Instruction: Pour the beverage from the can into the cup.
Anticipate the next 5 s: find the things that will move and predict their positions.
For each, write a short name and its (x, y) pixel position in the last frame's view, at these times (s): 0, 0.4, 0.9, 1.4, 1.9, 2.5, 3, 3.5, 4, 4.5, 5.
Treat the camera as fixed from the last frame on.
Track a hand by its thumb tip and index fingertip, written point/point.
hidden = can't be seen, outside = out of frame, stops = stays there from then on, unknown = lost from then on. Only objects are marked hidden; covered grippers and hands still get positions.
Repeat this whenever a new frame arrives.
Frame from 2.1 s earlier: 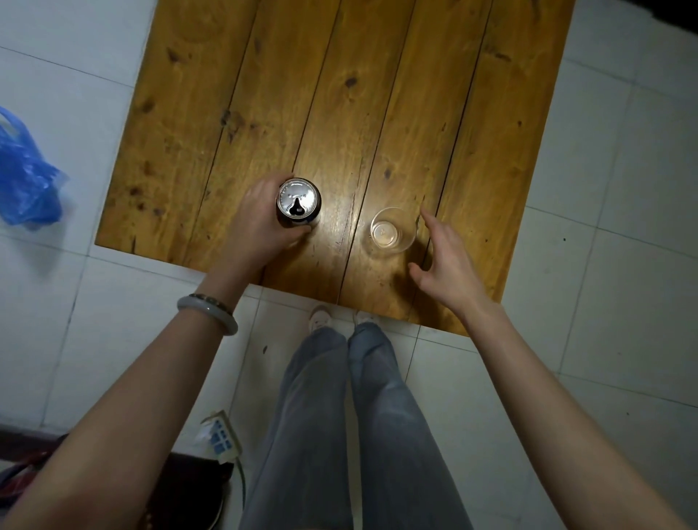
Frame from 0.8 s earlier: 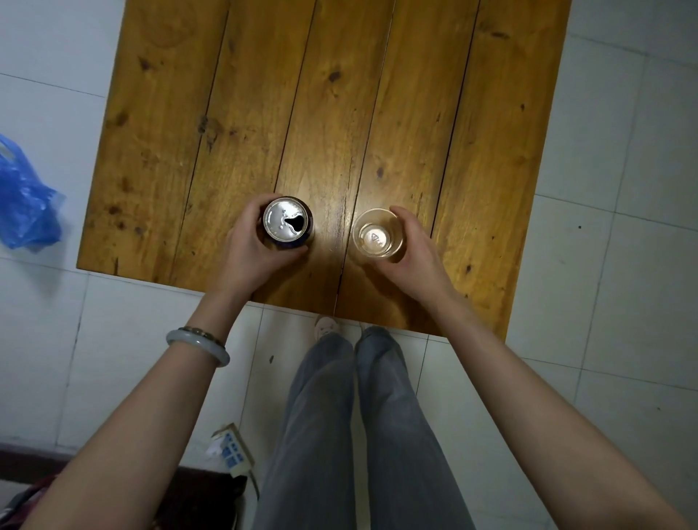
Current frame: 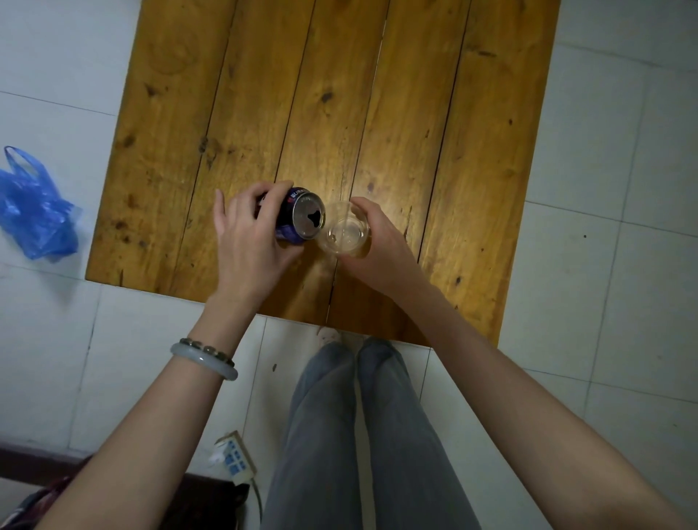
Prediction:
blue beverage can: (289, 214) (279, 207) (282, 208) (281, 211) (280, 214) (280, 213) (281, 215) (284, 215) (293, 223) (282, 230) (283, 231)
left hand: (300, 241)/(283, 183) (302, 226)/(290, 176) (301, 229)/(295, 178) (294, 237)/(295, 184) (295, 238)/(295, 187) (295, 236)/(296, 187) (294, 238)/(298, 188) (300, 238)/(300, 189) (302, 248)/(278, 195) (304, 249)/(265, 208) (305, 248)/(265, 209)
right hand: (332, 251)/(351, 202) (335, 245)/(351, 196) (333, 240)/(350, 196) (331, 248)/(348, 202) (330, 251)/(347, 204) (331, 251)/(349, 205) (331, 252)/(351, 207) (333, 252)/(351, 208) (334, 255)/(352, 211) (341, 256)/(359, 214) (345, 257)/(367, 210)

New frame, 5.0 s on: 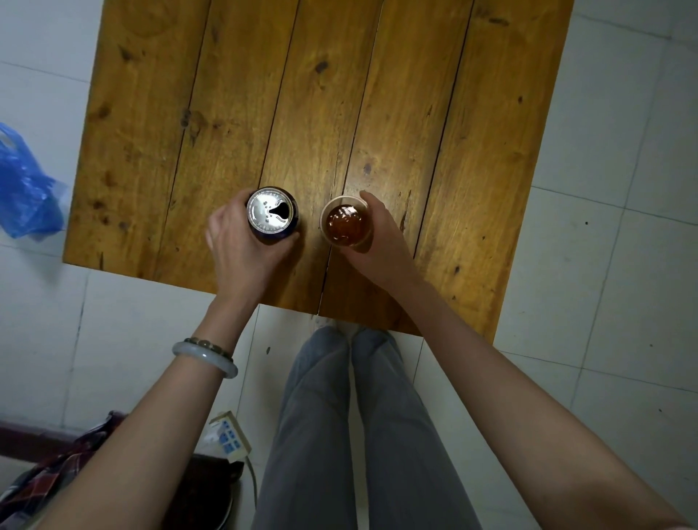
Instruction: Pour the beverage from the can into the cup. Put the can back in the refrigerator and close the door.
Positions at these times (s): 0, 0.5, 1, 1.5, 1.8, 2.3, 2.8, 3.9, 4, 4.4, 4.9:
blue beverage can: (273, 215) (254, 221) (432, 402) outside outside outside outside outside outside hidden hidden
left hand: (296, 234)/(252, 191) (291, 252)/(232, 184) (449, 467)/(450, 335) outside outside outside outside outside outside unknown
right hand: (339, 244)/(363, 194) (386, 256)/(406, 188) (553, 476)/(633, 371) outside outside outside outside outside unknown

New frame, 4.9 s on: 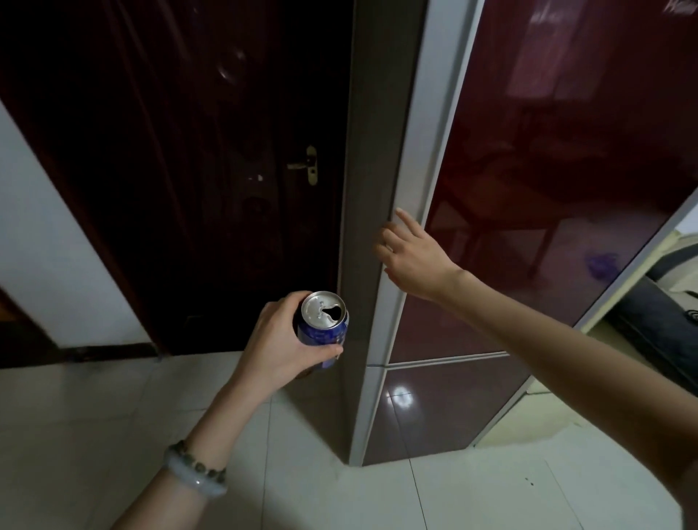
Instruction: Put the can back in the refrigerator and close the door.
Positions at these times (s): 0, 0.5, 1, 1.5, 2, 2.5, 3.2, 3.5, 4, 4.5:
blue beverage can: (322, 328) (316, 317) (323, 326) (414, 395) outside outside outside outside outside outside
dark red refrigerator door: (545, 164) (552, 163) (574, 182) (615, 258) outside outside outside outside outside outside
left hand: (338, 351)/(321, 297) (335, 337)/(315, 286) (342, 350)/(322, 291) (431, 431)/(422, 358) outside/(602, 490) outside outside outside outside outside
right hand: (399, 262)/(386, 245) (395, 256)/(389, 249) (430, 295)/(419, 295) (506, 387)/(503, 390) outside outside outside outside outside outside

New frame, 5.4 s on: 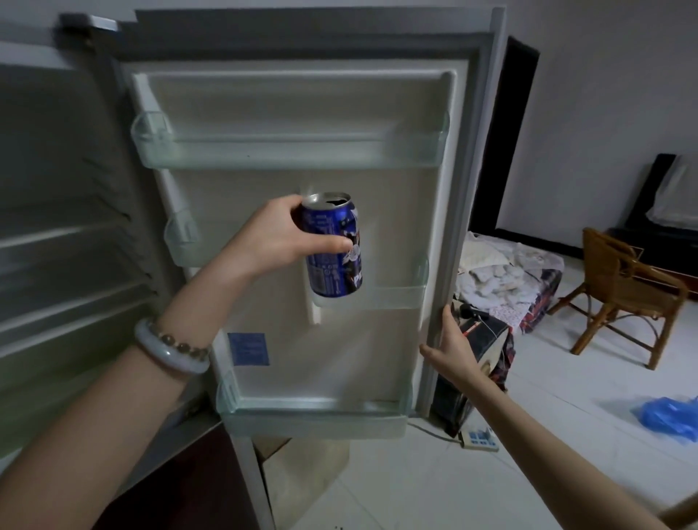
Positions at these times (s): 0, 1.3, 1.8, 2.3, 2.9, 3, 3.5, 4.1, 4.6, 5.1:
blue beverage can: (332, 245) (338, 262) (335, 257) (335, 257) (335, 257) (335, 257) (335, 257) hidden hidden hidden
dark red refrigerator door: (305, 229) (304, 226) (301, 223) (297, 224) (297, 239) (299, 248) (296, 356) outside outside outside
left hand: (350, 249)/(335, 223) (362, 260)/(327, 246) (394, 298)/(383, 249) (422, 331)/(413, 281) (389, 385)/(393, 330) (377, 398)/(382, 341) (251, 521)/(229, 442) outside outside outside
right hand: (418, 347)/(447, 302) (423, 351)/(448, 304) (424, 353)/(448, 307) (436, 359)/(448, 316) (446, 401)/(451, 345) (447, 418)/(450, 358) outside/(450, 456) outside outside outside

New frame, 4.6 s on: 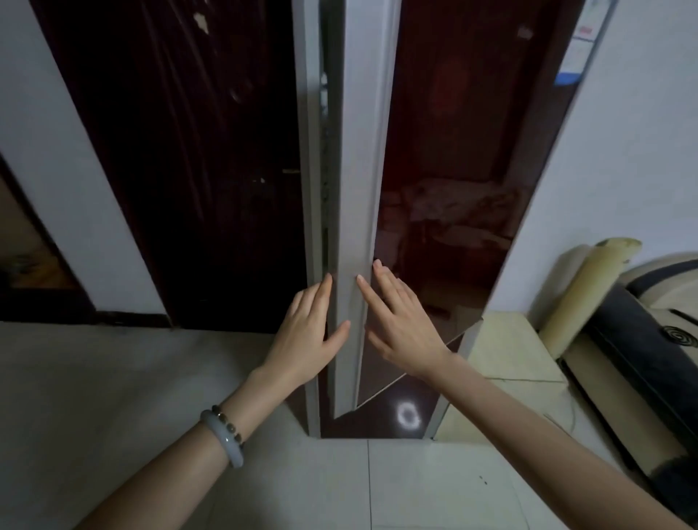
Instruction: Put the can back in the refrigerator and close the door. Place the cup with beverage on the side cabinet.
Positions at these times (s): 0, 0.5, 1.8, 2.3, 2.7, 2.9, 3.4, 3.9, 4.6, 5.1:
dark red refrigerator door: (447, 186) (397, 150) (392, 171) stops
left hand: (352, 318)/(329, 270) (300, 242)/(285, 208) (318, 249)/(311, 213) (411, 321)/(420, 281) (560, 443)/(581, 391) outside/(696, 483) outside outside unknown
right hand: (370, 330)/(362, 275) (337, 264)/(328, 220) (329, 246)/(337, 214) (429, 333)/(458, 302) (598, 483)/(660, 466) outside outside outside unknown

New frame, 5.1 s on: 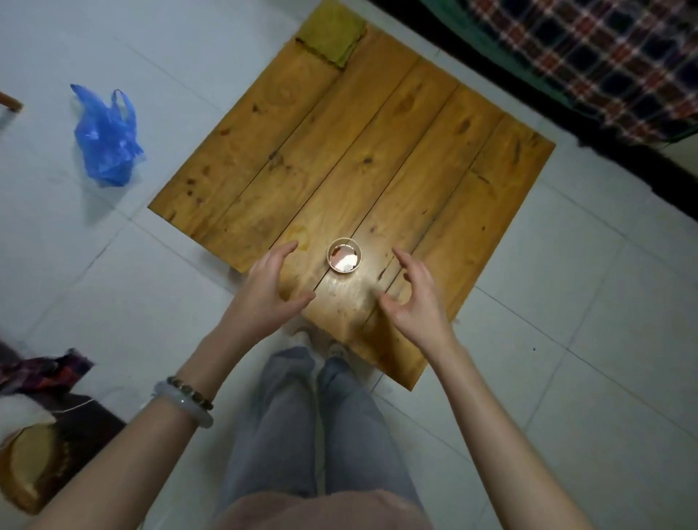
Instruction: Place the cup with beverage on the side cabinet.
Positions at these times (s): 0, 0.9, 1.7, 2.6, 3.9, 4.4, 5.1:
clear plastic cup: (344, 257) (345, 255) (230, 275) outside outside outside outside
left hand: (317, 290)/(298, 238) (347, 268)/(343, 240) (241, 304)/(200, 259) outside outside outside outside
right hand: (375, 289)/(394, 243) (342, 266)/(354, 242) (231, 304)/(222, 251) outside outside outside outside

